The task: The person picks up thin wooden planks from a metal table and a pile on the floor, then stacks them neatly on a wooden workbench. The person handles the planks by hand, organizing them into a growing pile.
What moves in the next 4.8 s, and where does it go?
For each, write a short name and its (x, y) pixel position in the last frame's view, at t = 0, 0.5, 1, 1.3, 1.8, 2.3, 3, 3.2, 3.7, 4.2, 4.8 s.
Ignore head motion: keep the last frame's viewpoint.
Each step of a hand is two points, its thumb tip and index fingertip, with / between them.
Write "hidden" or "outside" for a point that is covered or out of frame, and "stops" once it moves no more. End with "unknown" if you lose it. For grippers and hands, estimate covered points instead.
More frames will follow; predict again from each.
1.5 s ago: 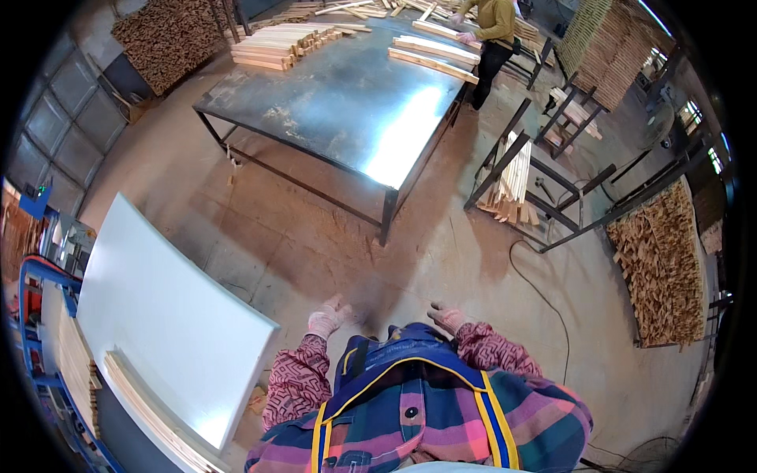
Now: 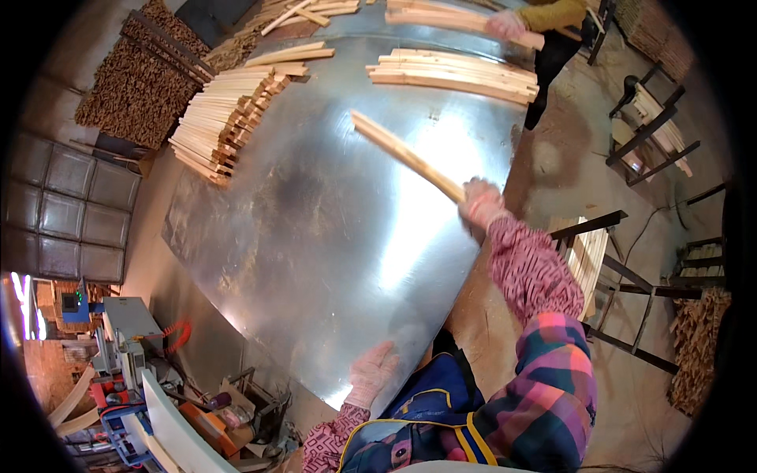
first pair of pale wooden planks: (416, 163) (414, 334) (361, 319) (370, 276) (363, 271) (392, 263) (564, 314) (604, 322) (579, 285) hidden hidden
second pair of pale wooden planks: hidden (462, 124) (462, 124) (462, 124) (469, 124) (442, 300) (622, 356) (638, 341) (596, 285) hidden hidden
left hand: (396, 357)/(387, 342) (388, 391)/(372, 356) (378, 355)/(375, 341) (390, 290)/(383, 284) (385, 278)/(376, 278) (408, 269)/(407, 267) (609, 348)/(597, 318) (617, 351)/(610, 329) (540, 387)/(528, 375) (510, 408)/(501, 389) outside/(362, 472)
right hand: (465, 200)/(468, 191) (424, 345)/(419, 331) (377, 408)/(380, 379) (432, 256)/(426, 238) (453, 121)/(462, 121) (435, 301)/(449, 249) (587, 376)/(602, 325) (612, 358)/(619, 332) (577, 305)/(585, 302) (526, 387)/(529, 375) (400, 438)/(396, 422)

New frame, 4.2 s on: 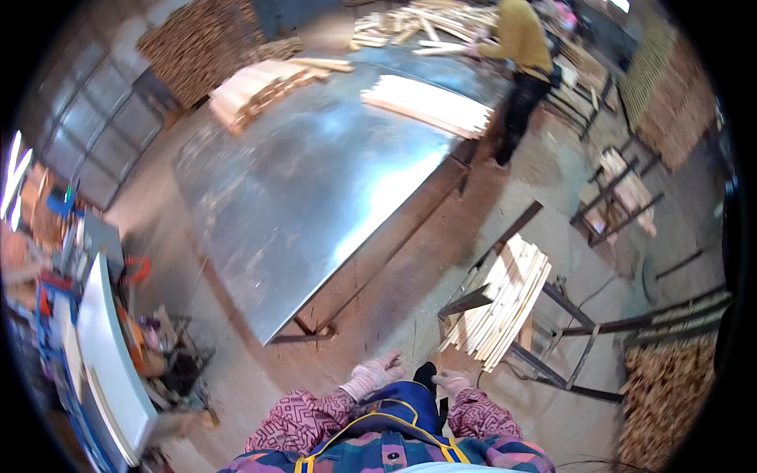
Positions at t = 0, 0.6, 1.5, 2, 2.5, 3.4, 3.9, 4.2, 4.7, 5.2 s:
left hand: (403, 370)/(399, 351) (247, 424)/(243, 417) (141, 264)/(144, 261) (102, 170)/(106, 166) (101, 133)/(104, 131) (155, 70)/(157, 69) (224, 45)/(227, 45) (260, 46)/(263, 47) (290, 41)/(291, 44) (304, 44)/(304, 47)
right hand: (433, 382)/(440, 375) (290, 379)/(293, 365) (167, 267)/(174, 265) (185, 223)/(184, 223) (165, 156)/(169, 152) (218, 108)/(223, 108) (249, 67)/(255, 67) (259, 64)/(266, 65) (311, 50)/(317, 54) (315, 51)/(321, 55)

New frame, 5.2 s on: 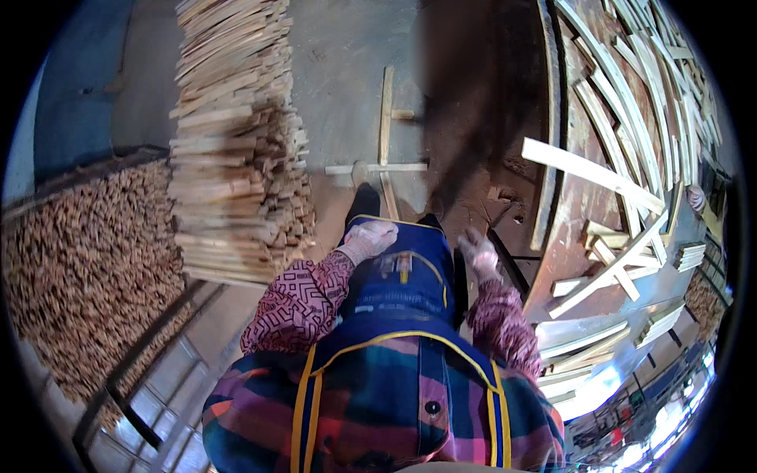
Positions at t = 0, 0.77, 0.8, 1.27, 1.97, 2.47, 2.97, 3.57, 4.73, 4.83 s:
thin tan wooden plank: (387, 115) (383, 127) (383, 127) (387, 121) (356, 8) outside outside hidden hidden hidden
thin white wooden plank: hidden hidden hidden hidden hidden hidden outside outside (626, 132) (628, 123)
thin wooden plank with a dark brown side: hidden hidden hidden hidden hidden hidden hidden hidden (624, 207) (608, 207)
left hand: (395, 238)/(392, 236) (385, 161)/(372, 158) (387, 160)/(373, 158) (390, 154)/(397, 152) (313, 64)/(314, 88) outside outside unknown
right hand: (460, 241)/(471, 229) (419, 212)/(433, 199) (418, 212)/(433, 199) (421, 213)/(432, 199) (391, 159)/(402, 152) (451, 43)/(452, 42) outside outside (578, 174)/(585, 206) (580, 176)/(584, 196)

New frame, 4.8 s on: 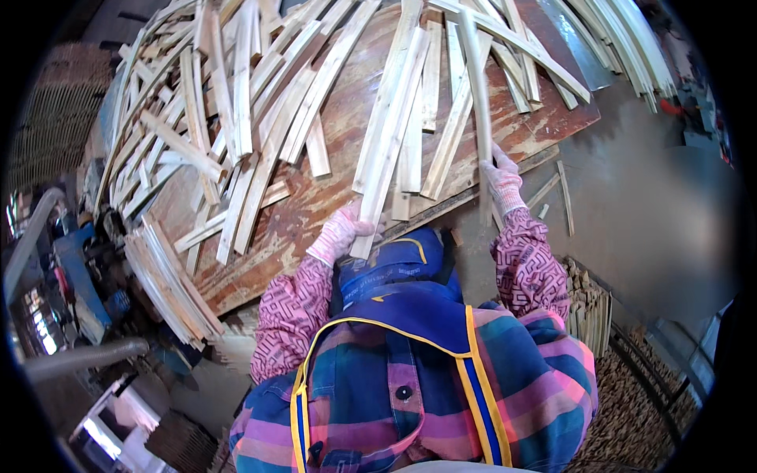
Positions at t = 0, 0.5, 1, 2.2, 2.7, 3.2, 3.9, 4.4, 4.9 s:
thin white wooden plank: (392, 140) (390, 141) (384, 80) (384, 99) (380, 105) (370, 91) (347, 102) stops
thin white wooden plank: (386, 95) (386, 95) (362, 72) (373, 99) (366, 105) (360, 85) (333, 99) stops
thin wooden plank with a dark brown side: (480, 109) (449, 140) (483, 112) (469, 95) (400, 106) (400, 110) (391, 86) (393, 77) (391, 63)
thin pale knotty plank: (515, 45) (515, 45) (515, 45) (515, 45) (515, 45) (515, 45) (517, 34) (526, 38) (516, 26)
thin cream wooden plank: (454, 124) (454, 124) (454, 124) (454, 124) (454, 124) (454, 124) (454, 124) (454, 124) (466, 85)
left hand: (374, 229)/(374, 201) (378, 206)/(377, 188) (381, 163)/(347, 131) (388, 162)/(395, 152) (392, 164)/(390, 159) (387, 162)/(346, 143) (411, 175)/(379, 149) (398, 164)/(383, 147) (398, 154)/(376, 138)
right hand: (478, 163)/(487, 141) (449, 170)/(449, 149) (494, 154)/(494, 135) (479, 132)/(470, 98) (395, 153)/(399, 136) (415, 123)/(415, 121) (538, 76)/(534, 75) (527, 84)/(529, 69) (457, 105)/(482, 82)

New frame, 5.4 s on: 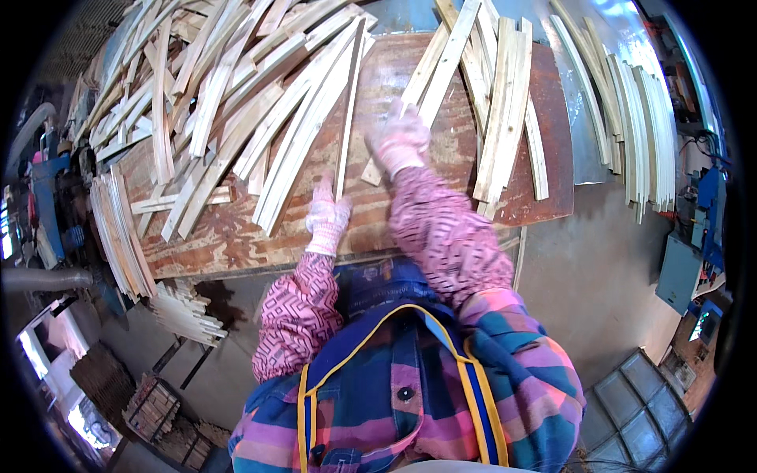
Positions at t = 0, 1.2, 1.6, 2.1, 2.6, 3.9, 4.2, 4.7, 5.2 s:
thin wooden plank with a dark brown side: (349, 109) (365, 168) (365, 168) (365, 168) (365, 168) (365, 168) (365, 168) (365, 168) (374, 137)
thin pale knotty plank: (497, 106) (497, 106) (497, 106) (497, 106) (509, 131) hidden hidden (510, 121) (510, 121)
thin cream wooden plank: (512, 118) (512, 118) (512, 118) (512, 118) (525, 116) hidden hidden (513, 111) (538, 107)
thin pale wooden plank: (408, 101) (366, 163) (348, 182) (365, 175) (373, 176) (136, 216) (137, 215) hidden hidden
thin white knotty plank: (448, 63) (448, 63) (442, 85) (424, 135) (470, 112) stops
left hand: (345, 199)/(327, 172) (293, 204)/(291, 184) (339, 229)/(343, 222) (359, 207)/(365, 194) (339, 182)/(369, 191) (152, 253)/(150, 250) (148, 254)/(138, 248) (269, 226)/(264, 203) (378, 171)/(358, 143)
right hand: (385, 124)/(406, 104) (450, 176)/(457, 152) (434, 131)/(452, 122) (416, 135)/(426, 130) (499, 120)/(518, 108) (352, 229)/(364, 215) (350, 239)/(366, 230) (481, 191)/(499, 182) (523, 164)/(542, 143)

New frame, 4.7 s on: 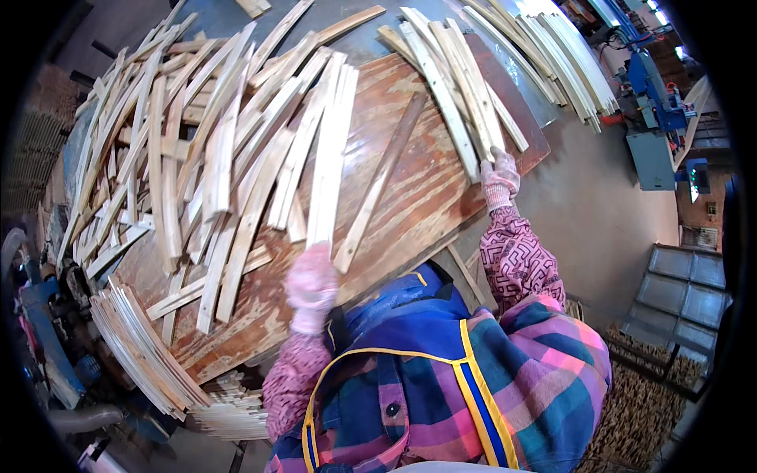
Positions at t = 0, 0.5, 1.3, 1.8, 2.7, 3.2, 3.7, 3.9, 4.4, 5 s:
thin wooden plank with a dark brown side: (381, 180) (378, 156) (415, 111) (410, 104) (439, 127) (431, 159) (467, 264) (496, 312) (447, 394) hidden
thin pale knotty plank: (464, 95) (464, 95) (490, 86) (485, 86) (478, 116) (478, 157) (504, 286) (510, 349) (435, 416) hidden
thin cream wooden plank: (479, 89) (494, 79) (504, 75) (500, 79) (482, 110) (480, 159) (518, 308) (523, 374) (450, 430) hidden
thin white knotty plank: (445, 101) (445, 101) (438, 98) (439, 97) (463, 115) (454, 157) (491, 296) (512, 351) (455, 417) hidden
thin yellowish wooden plank: (428, 77) (428, 77) (428, 77) (441, 92) (470, 110) (462, 155) (492, 298) (512, 353) (451, 419) hidden
thin cream wooden plank: hidden (449, 91) (449, 91) (449, 91) (461, 98) (460, 140) (511, 268) (533, 333) hidden hidden
thin white wooden plank: hidden (453, 75) (453, 75) (453, 75) (468, 97) (467, 140) (512, 274) (532, 338) hidden hidden
left hand: (324, 265)/(310, 245) (398, 179)/(370, 163) (447, 126)/(419, 114) (449, 122)/(405, 99) (477, 149)/(462, 144) (463, 184)/(441, 166) (466, 310)/(467, 291) (469, 363)/(478, 335) (453, 404)/(459, 394) (455, 427)/(466, 416)
right hand: (482, 161)/(490, 150) (499, 128)/(503, 107) (509, 128)/(520, 98) (500, 128)/(511, 101) (480, 167)/(478, 141) (462, 190)/(459, 182) (463, 321)/(480, 298) (469, 395)/(474, 358) (429, 416)/(438, 409) (437, 432)/(430, 430)

